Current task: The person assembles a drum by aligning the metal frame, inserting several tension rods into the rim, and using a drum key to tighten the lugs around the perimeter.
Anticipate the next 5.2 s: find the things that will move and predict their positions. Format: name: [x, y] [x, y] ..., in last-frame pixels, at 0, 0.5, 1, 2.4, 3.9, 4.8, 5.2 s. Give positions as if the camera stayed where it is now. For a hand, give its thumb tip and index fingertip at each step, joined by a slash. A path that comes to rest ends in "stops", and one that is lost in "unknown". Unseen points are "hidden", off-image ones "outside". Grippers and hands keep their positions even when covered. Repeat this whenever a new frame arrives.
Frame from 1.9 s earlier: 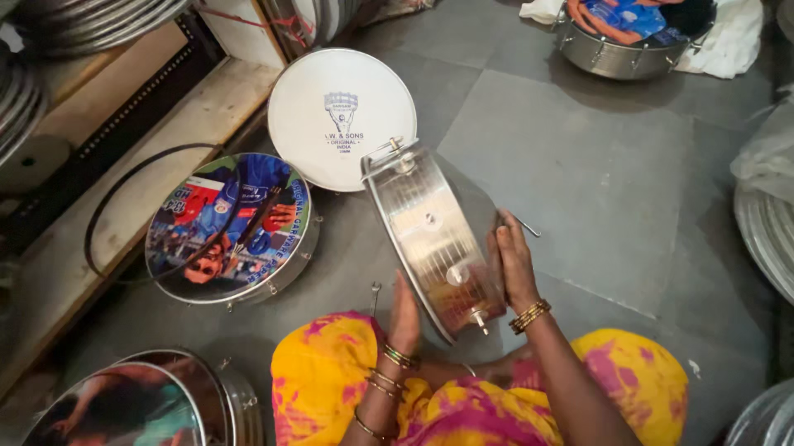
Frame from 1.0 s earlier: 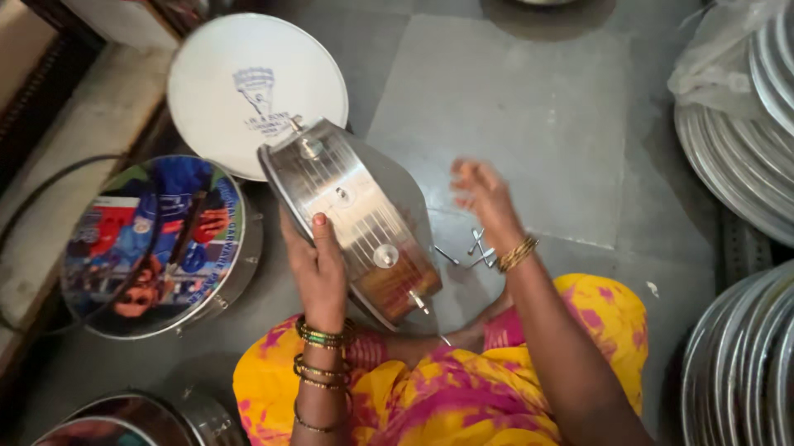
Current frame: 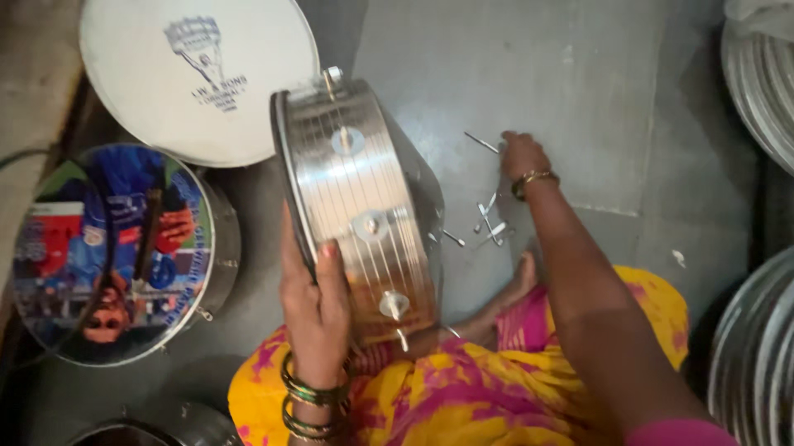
steel drum with printed head: [360, 213] [344, 223] [343, 245] [296, 291] [289, 298] [281, 295] [292, 288]
hooked metal tension rod: [483, 142] [464, 150] [449, 176] [10, 348] [76, 368] [104, 350] [131, 302]
left hand: [326, 245]/[293, 202] [297, 249]/[260, 209] [294, 251]/[273, 208] [302, 293]/[245, 253] [300, 297]/[240, 260] [298, 300]/[239, 261] [288, 294]/[232, 257]
right hand: [506, 149]/[507, 139] [477, 159]/[478, 152] [452, 156]/[455, 155] [187, 210]/[165, 185] [226, 225]/[204, 220] [264, 215]/[224, 210] [296, 190]/[274, 164]

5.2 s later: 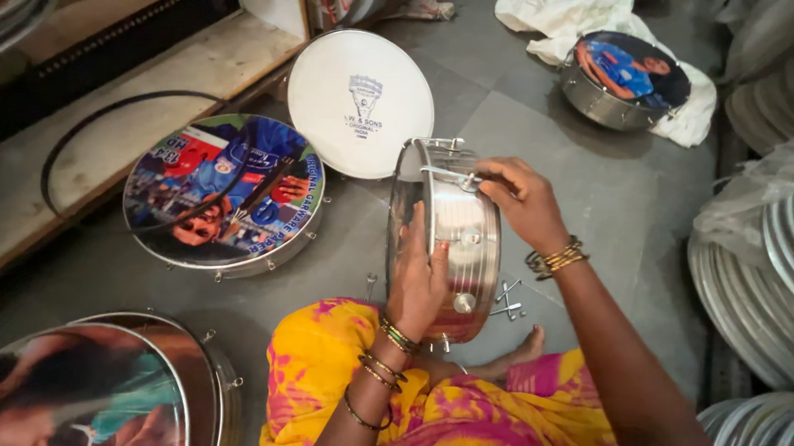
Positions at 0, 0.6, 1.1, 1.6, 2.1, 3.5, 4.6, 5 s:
steel drum with printed head: [447, 242] [464, 243] [473, 231] [478, 230] [479, 235] [451, 239] [452, 246] [451, 246]
hooked metal tension rod: [447, 173] [453, 173] [467, 177] [475, 174] [473, 175] [448, 181] stops
left hand: [443, 244]/[419, 205] [446, 208]/[406, 166] [460, 196]/[438, 157] [462, 199]/[439, 165] [463, 198]/[439, 159] [437, 203]/[411, 165] stops
right hand: [481, 187]/[478, 167] [485, 177]/[484, 165] [501, 186]/[501, 177] [523, 323]/[533, 316] [519, 304]/[521, 299] [486, 188]/[480, 180] stops

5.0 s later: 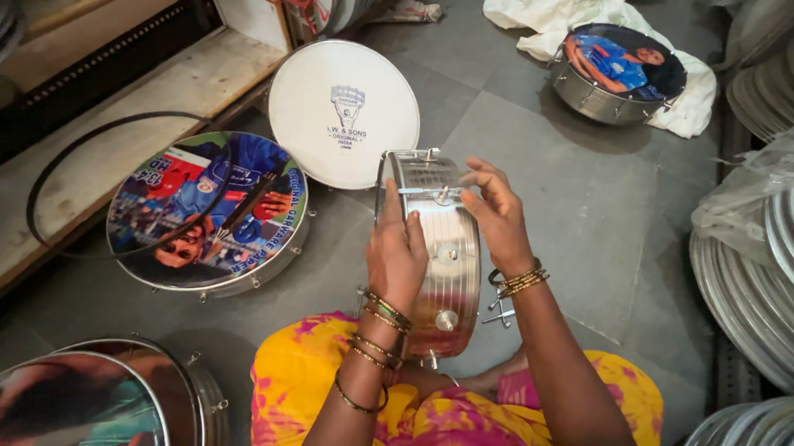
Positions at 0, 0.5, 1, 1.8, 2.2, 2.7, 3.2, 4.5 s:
right hand: [465, 190]/[459, 183] [482, 179]/[460, 177] [495, 175]/[458, 174] [471, 183]/[459, 178] [471, 187]/[464, 185] [470, 187]/[462, 189] [469, 190]/[465, 189] [462, 197]/[462, 187]

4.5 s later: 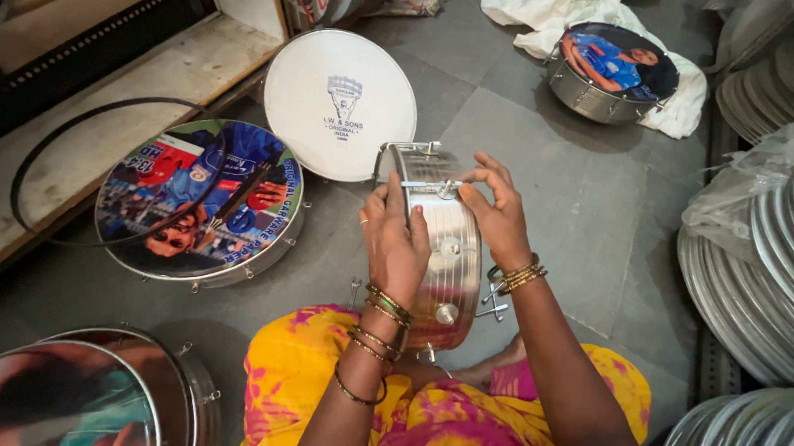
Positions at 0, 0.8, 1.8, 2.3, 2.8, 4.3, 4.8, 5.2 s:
steel drum with printed head: [432, 248] [432, 250] [433, 246] [433, 244] [432, 244] [433, 240] [454, 234] [468, 230]
hooked metal tension rod: [427, 185] [429, 188] [430, 187] [429, 186] [426, 184] [423, 184] [455, 177] [471, 171]
small metal nut: [459, 185] [459, 186] [458, 186] [456, 186] [454, 184] [449, 181] [482, 183] [501, 179]
left hand: [416, 213]/[392, 172] [421, 212]/[398, 179] [422, 214]/[402, 179] [419, 213]/[399, 178] [419, 210]/[396, 175] [415, 209]/[392, 175] [419, 268]/[408, 239] [434, 264]/[425, 235]
right hand: [462, 191]/[462, 181] [464, 185]/[460, 181] [464, 187]/[461, 179] [461, 187]/[458, 184] [458, 186]/[457, 174] [454, 183]/[453, 174] [498, 203]/[496, 187] [510, 304]/[517, 304]

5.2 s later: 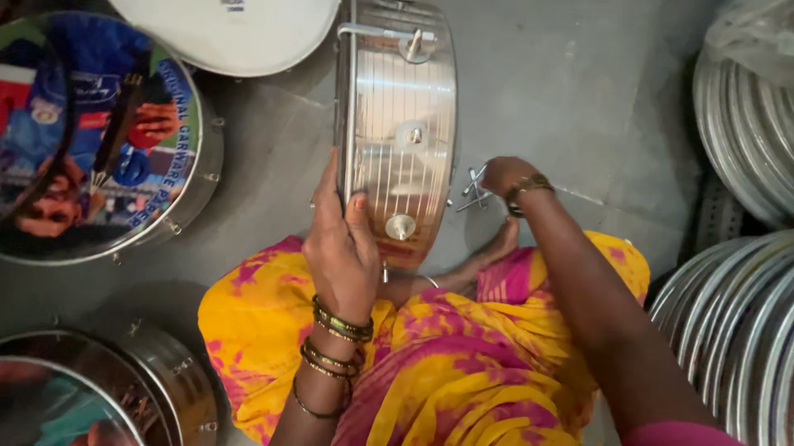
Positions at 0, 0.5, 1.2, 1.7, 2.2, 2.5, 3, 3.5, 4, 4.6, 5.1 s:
steel drum with printed head: [395, 134] [378, 129] [355, 154] [346, 161] [338, 170] [333, 176] [329, 180] [326, 173] [327, 165] [338, 138] [388, 139]
hooked metal tension rod: [378, 32] [360, 30] [334, 43] [328, 48] hidden hidden hidden hidden [308, 43] hidden hidden
hooked metal tension rod: [473, 202] [477, 199] [474, 145] [135, 292] outside [17, 365] [93, 324] [99, 322] [30, 368] [294, 114] [357, 55]
small metal nut: [428, 36] [406, 32] [378, 44] [373, 49] hidden hidden hidden hidden [354, 45] hidden hidden
left hand: [355, 195]/[335, 154] [338, 187]/[318, 152] [324, 201]/[295, 158] [331, 202]/[296, 162] [323, 199]/[292, 159] [322, 200]/[297, 161] [326, 199]/[298, 162] [321, 196]/[293, 159] [324, 195]/[266, 150] [290, 95]/[232, 52] [327, 72]/[272, 25]
right hand: [484, 185]/[493, 181] [481, 173]/[487, 172] [497, 100]/[517, 89] [401, 66]/outside [282, 108]/[254, 84] [301, 107]/[267, 87] [317, 107]/[291, 100] [322, 108]/[303, 106] [375, 165]/[372, 104] [414, 129]/[411, 68] [495, 200]/[497, 195]

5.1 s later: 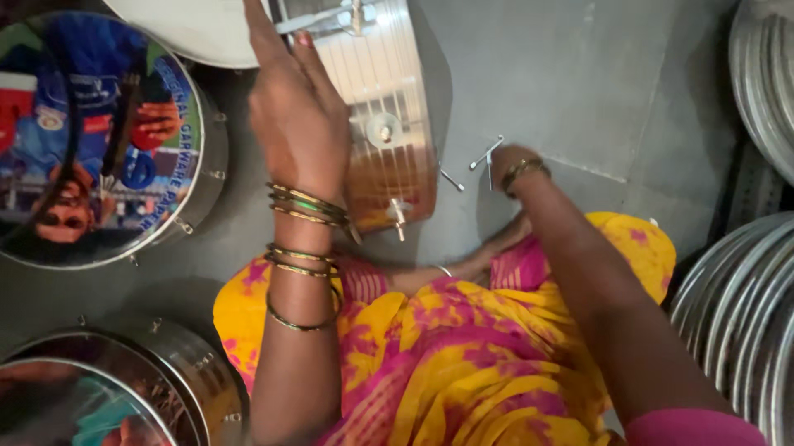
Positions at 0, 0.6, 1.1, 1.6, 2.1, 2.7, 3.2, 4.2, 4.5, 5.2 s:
steel drum with printed head: [372, 111] [369, 83] [362, 66] [358, 78] [356, 104] [340, 135] [336, 137] [340, 142] stops
hooked metal tension rod: hidden outside outside outside outside [282, 21] [282, 28] stops
hooked metal tension rod: [316, 19] outside outside outside [324, 39] [325, 126] [321, 131] stops
small metal nut: hidden hidden hidden outside outside [331, 7] [329, 14] stops
small metal nut: hidden hidden [482, 10] outside [367, 18] [365, 110] [367, 118] [364, 119] [365, 129] [367, 122]
left hand: [303, 45]/[243, 0] outside outside outside [308, 70]/[257, 30] [308, 147]/[247, 99] [309, 152]/[239, 102] [309, 153]/[244, 106] stops
right hand: [502, 174]/[504, 169] [499, 147]/[496, 147] [487, 28]/[477, 17] outside [384, 23]/[373, 5] [389, 97]/[387, 89] [386, 122]/[385, 103] [380, 119]/[381, 99] [383, 129]/[382, 103] [381, 116]/[376, 103]

